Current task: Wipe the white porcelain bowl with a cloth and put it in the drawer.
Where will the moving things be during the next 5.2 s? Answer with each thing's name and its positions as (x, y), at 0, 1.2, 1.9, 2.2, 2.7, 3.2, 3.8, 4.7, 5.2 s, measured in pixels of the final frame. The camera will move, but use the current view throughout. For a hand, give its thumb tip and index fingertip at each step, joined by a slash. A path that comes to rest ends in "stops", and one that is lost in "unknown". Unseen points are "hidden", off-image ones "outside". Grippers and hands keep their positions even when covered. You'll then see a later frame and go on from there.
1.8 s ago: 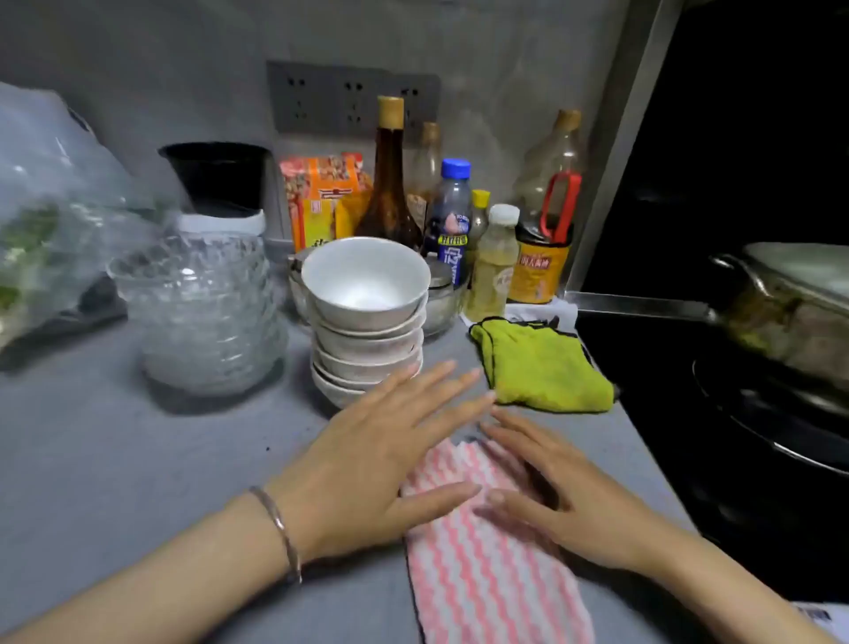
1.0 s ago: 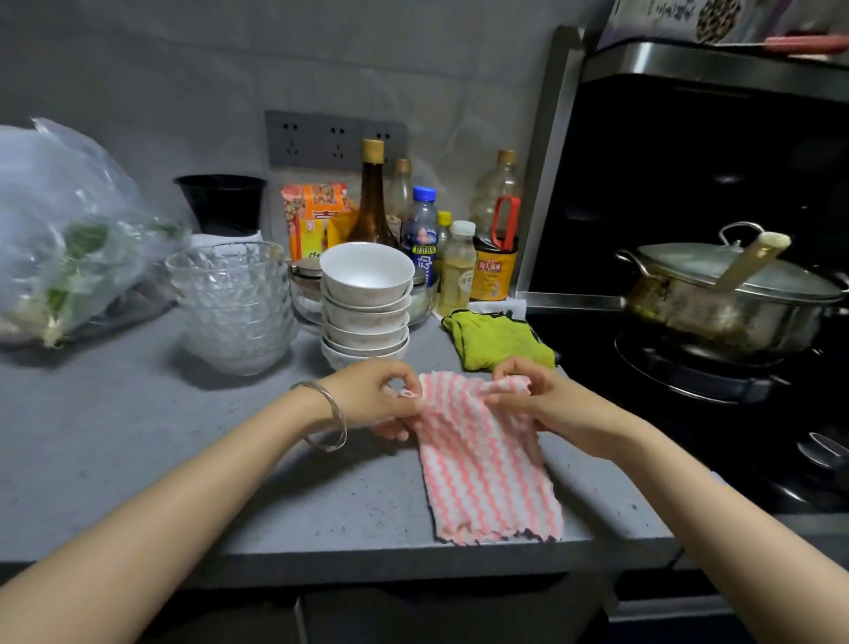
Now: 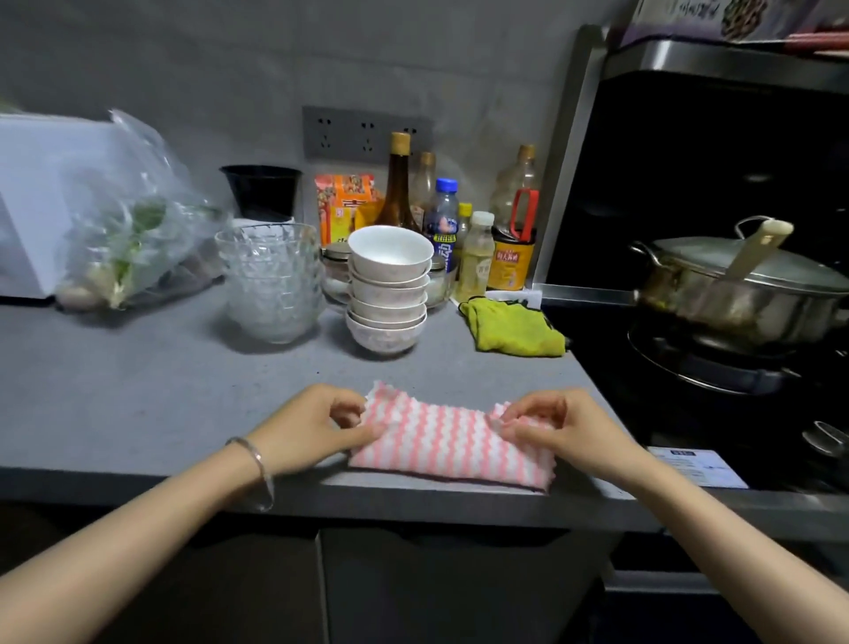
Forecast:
pink and white striped cloth: (451, 441) (392, 350) (346, 351) (371, 331) (471, 288) (511, 243) (394, 196) (364, 266) (409, 292)
white porcelain bowl: (390, 252) (390, 252) (390, 252) (390, 252) (392, 250) (376, 181) (373, 259) (349, 313) (360, 313)
left hand: (386, 431)/(349, 437) (374, 301)/(376, 292) (352, 298)/(358, 291) (398, 260)/(402, 267) (405, 268)/(402, 260) (363, 178)/(371, 178) (351, 216)/(371, 230) (310, 219)/(333, 298) (306, 232)/(331, 284)
right hand: (502, 432)/(502, 428) (430, 331)/(447, 286) (387, 335)/(406, 308) (377, 303)/(361, 324) (486, 273)/(457, 291) (530, 231)/(503, 240) (420, 198)/(409, 168) (376, 246)/(362, 217) (405, 252)/(389, 264)

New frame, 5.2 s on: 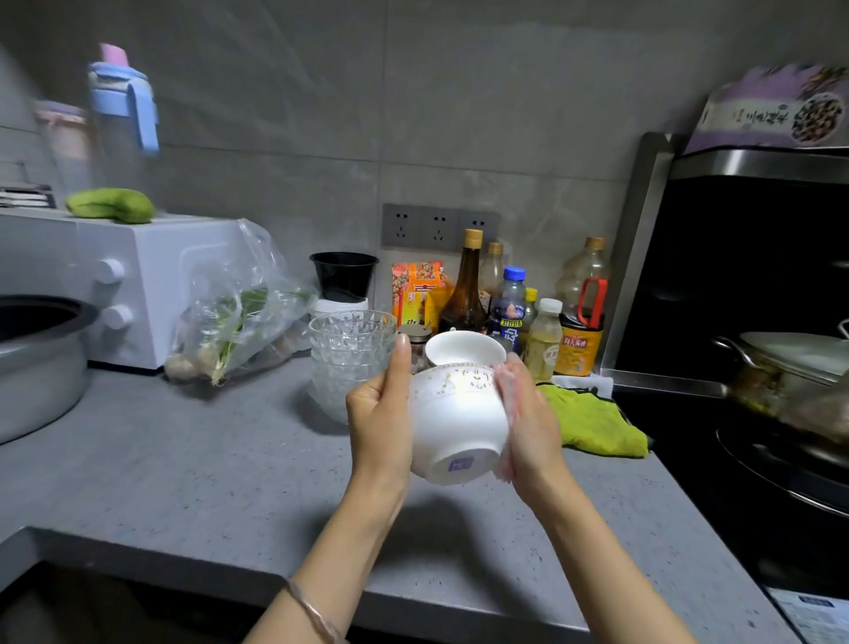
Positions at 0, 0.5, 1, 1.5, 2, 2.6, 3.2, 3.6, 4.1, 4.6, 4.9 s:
pink and white striped cloth: (505, 405) (479, 407) (461, 420) (434, 442) (516, 420) (518, 411) (471, 410) (483, 424) (479, 411) (448, 426) (417, 448)
white porcelain bowl: (456, 422) (457, 445) (437, 430) (450, 434) (463, 439) (454, 435) (444, 431) (437, 436) (456, 446) (436, 429) (439, 430)
left hand: (410, 343)/(428, 391) (431, 358)/(432, 428) (386, 359)/(428, 412) (412, 360)/(451, 416) (403, 363)/(442, 408) (411, 371)/(445, 439) (398, 361)/(424, 423) (380, 365)/(402, 417) (442, 363)/(431, 430) (406, 354)/(431, 430) (416, 355)/(450, 431)
right hand: (494, 358)/(475, 365) (500, 365)/(475, 416) (468, 385)/(458, 346) (445, 392)/(430, 355) (516, 360)/(490, 413) (436, 404)/(415, 363) (483, 373)/(460, 339) (481, 369)/(453, 376) (483, 358)/(481, 420) (460, 384)/(440, 342) (432, 389)/(417, 344)

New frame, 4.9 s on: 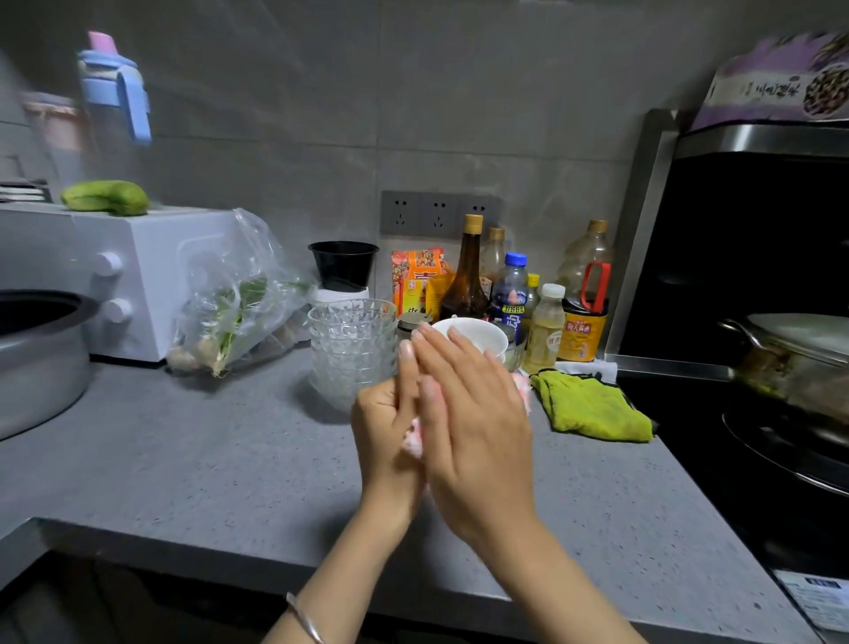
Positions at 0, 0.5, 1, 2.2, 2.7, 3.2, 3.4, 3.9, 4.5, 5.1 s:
pink and white striped cloth: (415, 436) (476, 392) (506, 397) (468, 404) (501, 415) (499, 424) (483, 423) (456, 435) (468, 430) (465, 453)
white porcelain bowl: (438, 417) (444, 419) (454, 430) (444, 418) (441, 411) (452, 432) (442, 432) (434, 419) (439, 435) (446, 440)
left hand: (413, 342)/(449, 418) (403, 340)/(424, 418) (416, 341)/(424, 423) (407, 341)/(432, 421) (376, 357)/(404, 415) (418, 390)/(467, 427) (415, 396)/(447, 408) (399, 394)/(418, 395) (410, 404)/(426, 399) (418, 405)/(438, 407)
right hand: (429, 376)/(414, 330) (485, 337)/(446, 349) (506, 347)/(490, 397) (484, 357)/(464, 319) (496, 355)/(466, 351) (526, 359)/(493, 430) (489, 354)/(454, 389) (428, 527)/(416, 458) (466, 544)/(435, 464) (463, 521)/(433, 495)

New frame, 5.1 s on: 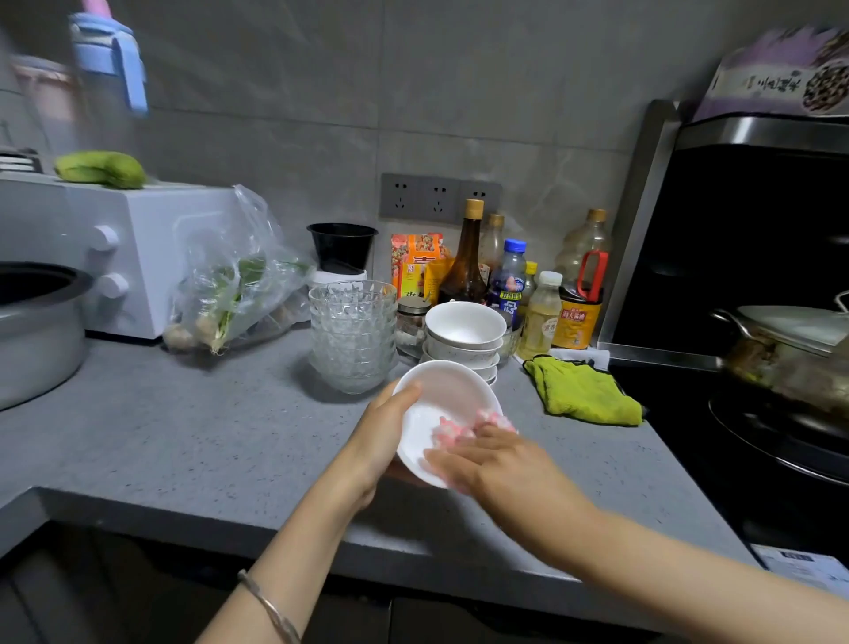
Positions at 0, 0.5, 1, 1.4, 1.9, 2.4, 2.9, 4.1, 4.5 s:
pink and white striped cloth: (464, 430) (463, 413) (463, 408) (461, 412) (442, 435) (436, 443) (437, 421) (482, 388) (433, 432)
white porcelain bowl: (446, 417) (449, 401) (440, 413) (436, 434) (443, 416) (448, 409) (455, 392) (459, 453) (449, 428)
left hand: (419, 383)/(438, 386) (431, 390)/(435, 365) (418, 388)/(434, 372) (412, 400)/(434, 391) (412, 383)/(425, 366) (422, 399)/(430, 373) (437, 390)/(431, 359) (444, 377)/(474, 388) (417, 372)/(448, 390)
right hand: (461, 494)/(432, 470) (459, 458)/(444, 451) (465, 452)/(453, 441) (467, 470)/(450, 451) (438, 466)/(428, 460) (429, 472)/(422, 477) (427, 446)/(425, 450) (516, 421)/(443, 405) (466, 536)/(418, 442)

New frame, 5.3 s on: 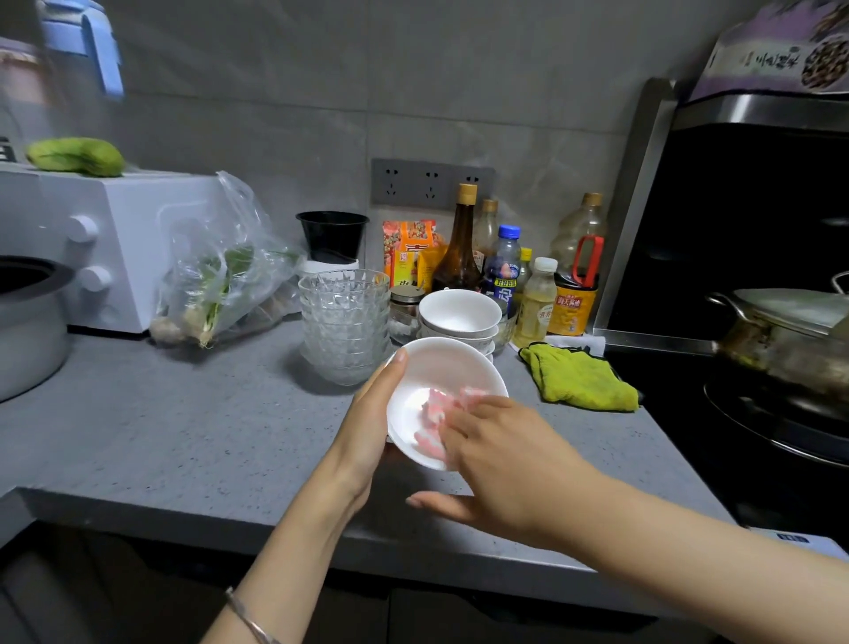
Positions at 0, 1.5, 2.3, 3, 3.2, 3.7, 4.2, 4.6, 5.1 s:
pink and white striped cloth: (443, 420) (453, 352) (442, 365) (442, 342) (482, 343) (520, 467) (532, 463) stops
white porcelain bowl: (444, 398) (437, 401) (418, 388) (431, 389) (442, 387) (440, 421) (497, 433) (637, 482) (766, 606)
left hand: (407, 352)/(437, 360) (398, 336)/(430, 337) (385, 329)/(424, 347) (383, 318)/(415, 332) (376, 330)/(407, 337) (399, 364)/(431, 384) (462, 359)/(471, 388) (607, 435)/(622, 456) (756, 573)/(728, 535)
right hand: (412, 491)/(443, 449) (439, 354)/(417, 318) (435, 404)/(423, 342) (438, 339)/(420, 316) (490, 335)/(457, 315) (505, 443)/(498, 428) (504, 433)/(517, 371) (633, 549)/(692, 444) outside

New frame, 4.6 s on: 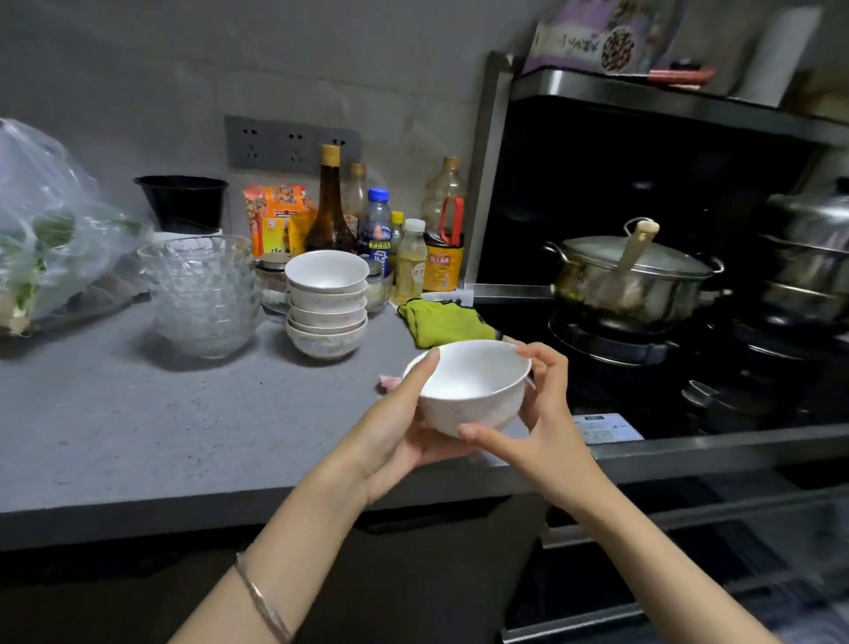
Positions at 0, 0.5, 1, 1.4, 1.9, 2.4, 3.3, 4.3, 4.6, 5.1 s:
white porcelain bowl: (470, 386) (567, 463) (590, 523) (599, 557) (645, 590) (658, 605) (672, 580) (619, 584) (632, 586) (632, 586)
drawer with wire dish rack: (696, 531) (696, 531) (771, 564) (814, 589) outside outside (787, 629) stops
left hand: (444, 353)/(465, 373) (546, 433)/(538, 416) (563, 493)/(560, 471) (573, 527)/(566, 498) (624, 561)/(612, 538) (641, 575)/(623, 561) (665, 607)/(607, 542) (656, 635)/(604, 558) (651, 594)/(617, 553) (567, 410)/(562, 408)
right hand: (460, 434)/(506, 349) (650, 532)/(631, 525) (603, 501)/(593, 506) (614, 527)/(600, 551) (741, 605)/outside (734, 623)/outside (679, 563)/(671, 569) (620, 582)/(619, 581) (665, 549)/(661, 537) (607, 423)/(595, 391)

